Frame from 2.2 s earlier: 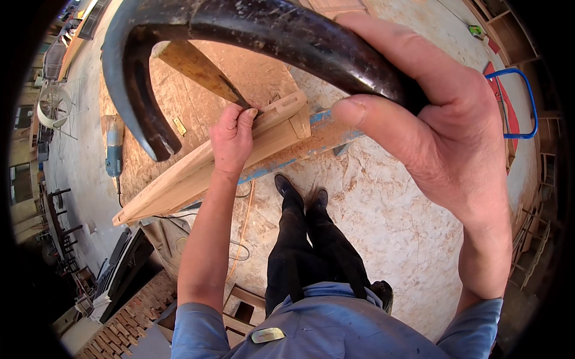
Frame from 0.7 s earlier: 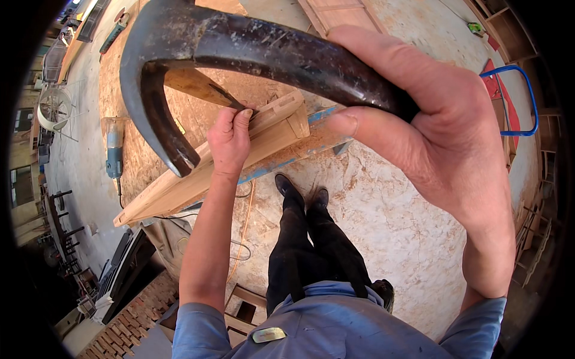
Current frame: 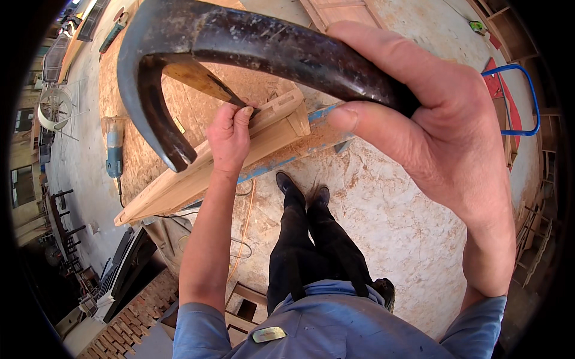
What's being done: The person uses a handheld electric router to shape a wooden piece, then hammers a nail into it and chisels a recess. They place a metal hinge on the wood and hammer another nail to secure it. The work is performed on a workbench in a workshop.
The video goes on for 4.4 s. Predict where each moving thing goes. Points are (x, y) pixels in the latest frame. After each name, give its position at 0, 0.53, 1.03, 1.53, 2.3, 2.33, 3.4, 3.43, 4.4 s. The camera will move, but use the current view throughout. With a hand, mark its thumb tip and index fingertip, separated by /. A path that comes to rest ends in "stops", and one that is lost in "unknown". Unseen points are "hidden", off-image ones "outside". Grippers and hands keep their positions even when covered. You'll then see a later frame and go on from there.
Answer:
claw hammer with dark handle: (359, 76) (346, 85) (338, 85) (350, 64) (377, 79) (377, 79) (346, 52) (343, 51) (331, 53)
wood-handled chisel: (214, 87) (219, 93) (222, 95) (224, 80) (221, 74) (222, 74) (229, 73) (228, 72) (244, 79)
left hand: (247, 107)/(248, 105) (248, 109)/(249, 107) (253, 110)/(251, 106) (253, 111)/(252, 109) (255, 101)/(259, 100) (255, 101)/(260, 100) (258, 103)/(258, 101) (258, 103)/(258, 101) (265, 109)/(260, 107)
right hand: (333, 123)/(334, 41) (316, 125)/(307, 47) (319, 123)/(310, 42) (308, 111)/(303, 46) (368, 117)/(367, 54) (368, 117)/(367, 54) (316, 83)/(307, 17) (315, 83)/(304, 17) (329, 86)/(319, 14)

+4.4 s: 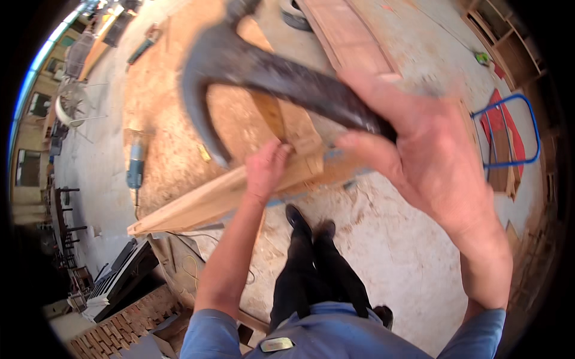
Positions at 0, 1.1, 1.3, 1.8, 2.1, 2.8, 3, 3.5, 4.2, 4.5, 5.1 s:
claw hammer with dark handle: (355, 109) (325, 108) (305, 114) (300, 109) (307, 104) stops
wood-handled chisel: (272, 117) (316, 125) (310, 127) (301, 130) (296, 131) (291, 115) (283, 107) (266, 105) (376, 180) (357, 206) (405, 176)
left hand: (288, 146)/(284, 144) (310, 153)/(306, 131) (307, 153)/(303, 140) (301, 154)/(296, 145) (298, 150)/(296, 144) (266, 180)/(253, 159) (263, 180)/(250, 161) (256, 185)/(245, 161) (309, 172)/(297, 161) (308, 159)/(305, 153) (310, 163)/(310, 156)
right hand: (355, 142)/(353, 85) (310, 115)/(318, 106) (297, 123)/(301, 110) (292, 116)/(284, 103) (278, 143)/(274, 121) (271, 119)/(280, 117) (260, 112)/(272, 113) (241, 110)/(255, 113) (366, 203)/(376, 175) (354, 260)/(349, 202) (397, 210)/(409, 174)

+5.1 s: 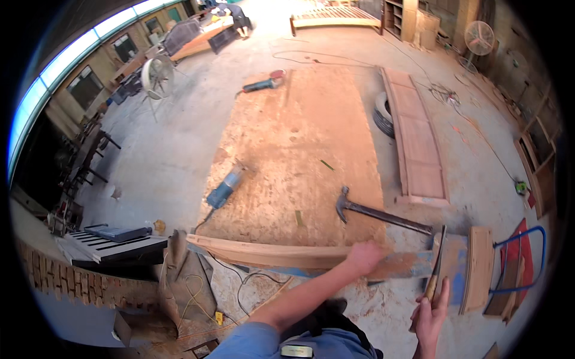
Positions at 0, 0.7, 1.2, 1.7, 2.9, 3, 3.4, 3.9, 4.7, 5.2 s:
wood-handled chisel: (432, 283) (373, 288) (369, 289) (365, 285) (358, 287) (359, 287) (354, 286) (354, 287) (355, 286) (358, 287)
left hand: (370, 259)/(371, 255) (353, 258)/(346, 243) (365, 263)/(347, 249) (365, 262)/(348, 251) (356, 262)/(337, 252) stops
right hand: (421, 301)/(434, 282) (371, 313)/(374, 296) (368, 308)/(372, 295) (362, 304)/(369, 292) (355, 306)/(360, 295) (357, 307)/(361, 295) (348, 305)/(355, 293) (352, 306)/(355, 294) (352, 304)/(358, 292) (356, 305)/(360, 294)

